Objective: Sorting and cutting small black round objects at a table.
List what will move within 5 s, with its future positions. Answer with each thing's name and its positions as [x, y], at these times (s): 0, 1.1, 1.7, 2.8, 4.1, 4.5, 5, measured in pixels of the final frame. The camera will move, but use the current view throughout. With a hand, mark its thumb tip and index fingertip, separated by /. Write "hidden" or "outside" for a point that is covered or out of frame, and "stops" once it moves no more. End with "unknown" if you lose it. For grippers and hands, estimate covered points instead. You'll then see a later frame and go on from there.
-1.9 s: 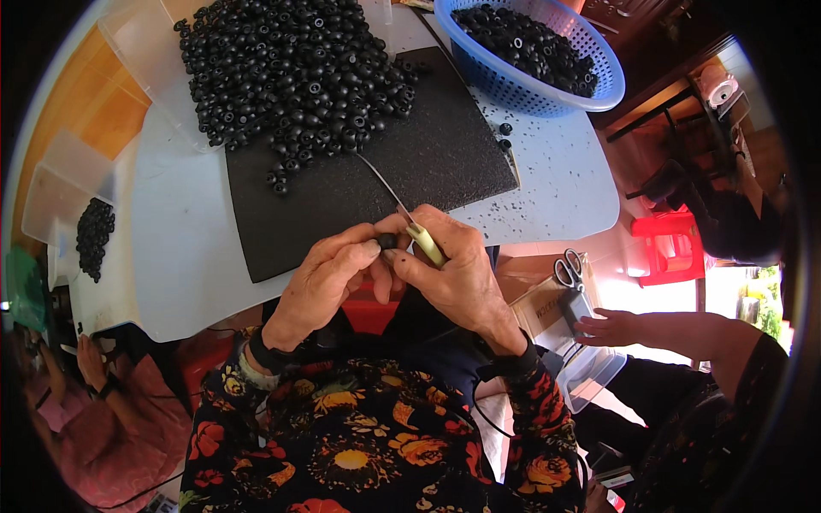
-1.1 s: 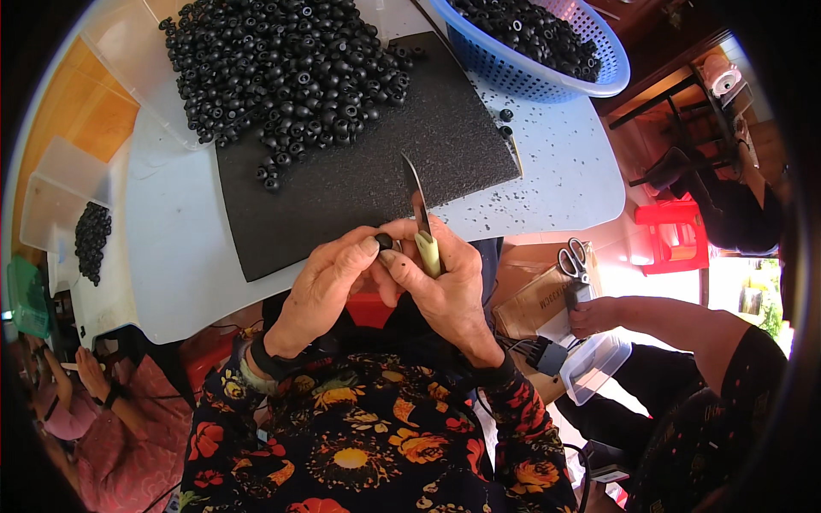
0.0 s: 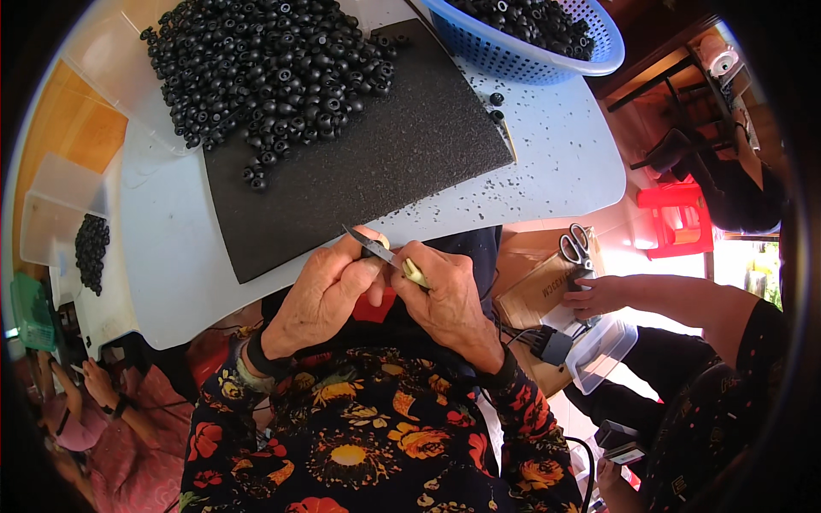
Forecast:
small knife with pale green handle: [391, 259] [380, 264] [379, 264] [411, 238] [406, 253] [427, 243] [417, 237]
small black round bead: [371, 250] [371, 252] [370, 251] [371, 273] [359, 271] [370, 268] [377, 262]
left hand: [370, 259]/[384, 260] [370, 262]/[375, 267] [369, 262]/[375, 270] [369, 285]/[378, 275] [369, 275]/[374, 274] [376, 276]/[382, 266] [373, 271]/[395, 287]
right hand: [394, 276]/[406, 269] [384, 278]/[404, 266] [384, 278]/[403, 267] [387, 267]/[384, 279] [397, 274]/[404, 277] [395, 275]/[390, 257] [397, 269]/[379, 250]

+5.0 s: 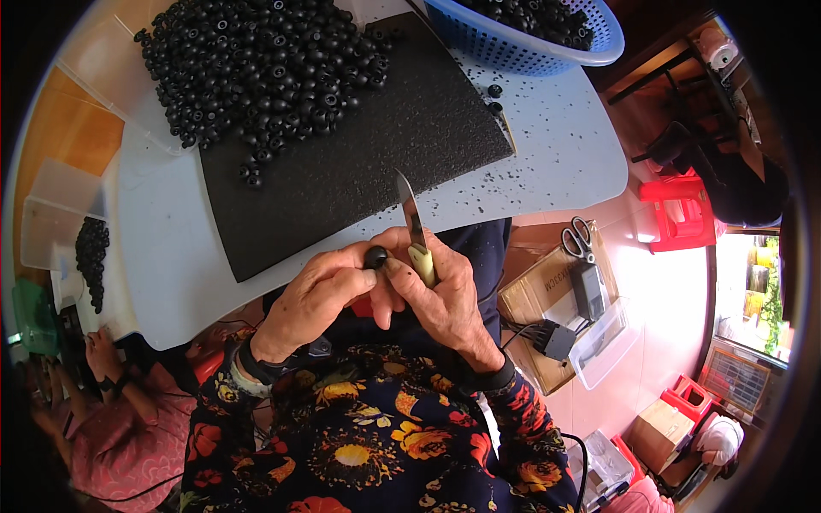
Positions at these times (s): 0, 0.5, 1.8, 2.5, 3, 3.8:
small knife with pale green handle: [416, 232] [421, 231] [465, 233] [447, 242] [444, 207] [247, 179]
small black round bead: [376, 258] [380, 261] [390, 268] [393, 274] hidden hidden
left hand: [372, 267]/[394, 283] [377, 261]/[400, 277] [390, 278]/[409, 271] [385, 282]/[413, 259] [349, 251]/[389, 266] [303, 272]/[328, 285]
right hand: [395, 265]/[378, 246] [390, 266]/[383, 249] [422, 260]/[407, 255] [410, 274]/[398, 255] [407, 213]/[422, 186] [270, 193]/[264, 174]

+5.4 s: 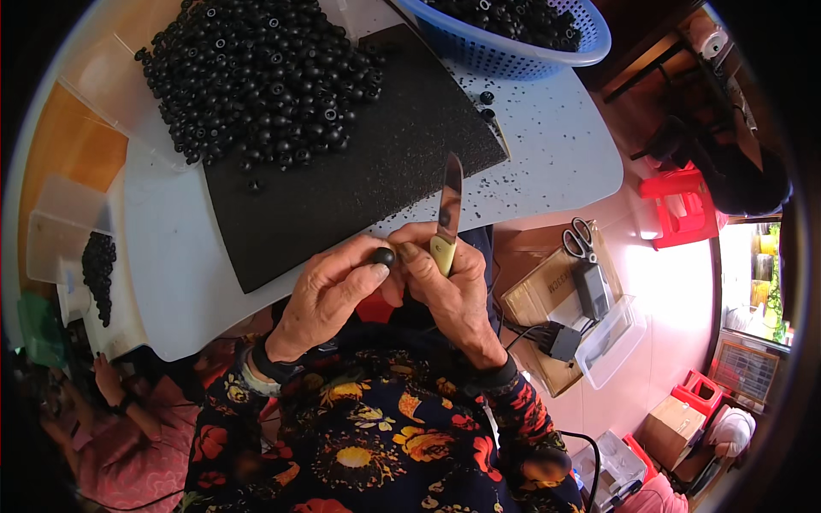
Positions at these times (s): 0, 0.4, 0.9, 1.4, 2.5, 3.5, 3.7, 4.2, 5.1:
small knife with pale green handle: [448, 221] [445, 224] [403, 279] [394, 283] [440, 290] [403, 315] [402, 311] [455, 290] [445, 273]
small black round bead: [382, 258] [386, 262] [376, 266] [384, 270] [397, 301] [390, 302] [388, 300] [397, 318] [402, 311]
left hand: [381, 266]/[392, 259] [390, 277]/[391, 256] [376, 276]/[387, 263] [379, 280]/[392, 268] [393, 314]/[409, 298] [384, 312]/[401, 292] [383, 312]/[402, 298] [394, 330]/[410, 308] [392, 314]/[406, 292]
right hand: [405, 252]/[392, 242] [398, 258]/[400, 257] [401, 293]/[420, 287] [396, 302]/[418, 291] [433, 307]/[441, 309] [403, 328]/[421, 321] [407, 321]/[421, 315] [428, 310]/[429, 314] [413, 301]/[406, 314]

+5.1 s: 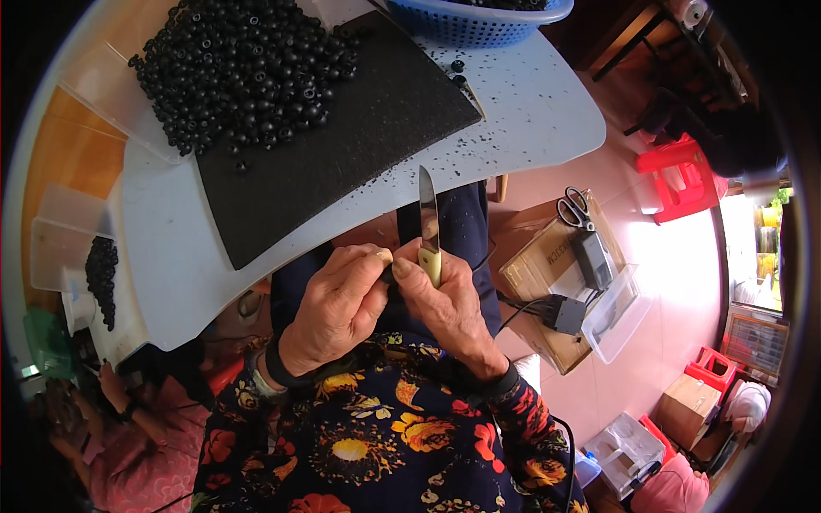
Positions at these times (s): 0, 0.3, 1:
small knife with pale green handle: [430, 232] [443, 240] [424, 160]
small black round bead: [389, 273] [390, 272] [372, 210]
left hand: [379, 278]/[390, 251] [390, 286]/[395, 267] [366, 268]/[370, 279]
right hand: [399, 261]/[394, 277] [407, 270]/[401, 263] [389, 196]/[386, 204]

